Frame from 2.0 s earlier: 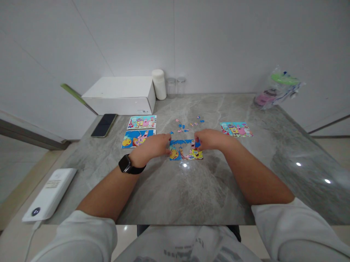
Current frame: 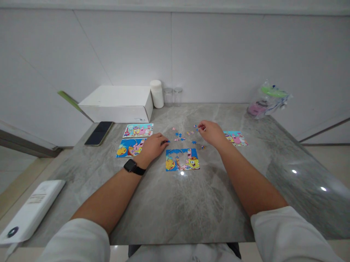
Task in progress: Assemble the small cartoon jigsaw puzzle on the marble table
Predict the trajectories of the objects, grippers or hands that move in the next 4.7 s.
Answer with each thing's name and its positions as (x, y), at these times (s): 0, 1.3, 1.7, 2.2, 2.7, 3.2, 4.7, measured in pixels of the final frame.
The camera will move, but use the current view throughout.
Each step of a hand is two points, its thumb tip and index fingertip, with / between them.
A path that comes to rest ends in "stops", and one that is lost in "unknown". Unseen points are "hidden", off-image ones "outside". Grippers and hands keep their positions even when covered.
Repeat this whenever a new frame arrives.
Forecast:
small pink jigsaw piece: (189, 133) (190, 134) (177, 139) (176, 139) (176, 140) (176, 140) (180, 151)
left hand: (168, 143)/(168, 142) (167, 139)/(169, 137) (174, 140)/(173, 142) (173, 139)/(172, 142) (174, 139)/(173, 143) (175, 140)/(173, 142) (178, 152)/(177, 154)
right hand: (199, 129)/(198, 128) (191, 135)/(190, 134) (178, 141)/(179, 137) (176, 138)/(179, 141) (176, 140)/(179, 143) (175, 142)/(179, 145) (182, 152)/(184, 153)

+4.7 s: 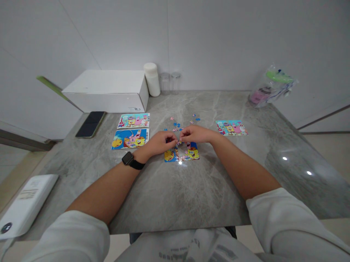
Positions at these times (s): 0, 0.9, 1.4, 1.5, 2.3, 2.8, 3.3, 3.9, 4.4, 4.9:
left hand: (177, 143)/(176, 145) (180, 152)/(178, 153) (180, 154)/(178, 153) (179, 152)/(179, 152) (180, 148)/(179, 151) (180, 150)/(180, 152) (179, 152)/(179, 154) (179, 152)/(178, 154) (179, 149)/(178, 151) (176, 147)/(174, 149)
right hand: (181, 143)/(183, 143) (186, 153)/(186, 153) (186, 151)/(186, 152) (187, 151)/(186, 151) (185, 150)/(186, 151) (183, 152)/(184, 153) stops

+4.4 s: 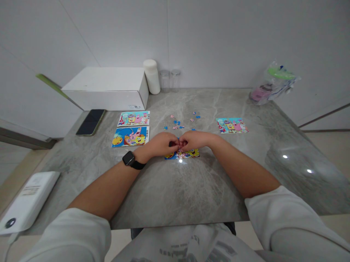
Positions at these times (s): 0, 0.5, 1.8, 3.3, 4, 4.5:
small pink jigsaw piece: (180, 144) (180, 144) (185, 138) (186, 137) (186, 133) (187, 129)
left hand: (179, 147)/(178, 149) (176, 145)/(174, 147) (181, 159)/(181, 156) (181, 145)/(181, 140) (180, 145)/(180, 141) (178, 140)/(177, 138)
right hand: (183, 152)/(183, 151) (183, 150)/(182, 152) (187, 142)/(186, 142) (187, 142)/(187, 143) (187, 136)/(188, 138) (188, 130)/(188, 133)

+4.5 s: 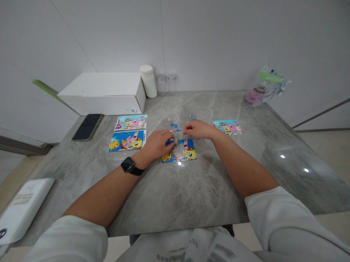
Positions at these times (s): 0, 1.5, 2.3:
small pink jigsaw piece: (184, 132) (188, 124) (188, 123)
left hand: (175, 143)/(174, 141) (178, 150)/(178, 147) (174, 141)/(173, 139)
right hand: (184, 133)/(185, 136) (189, 126)/(189, 128) (201, 141)/(200, 138)

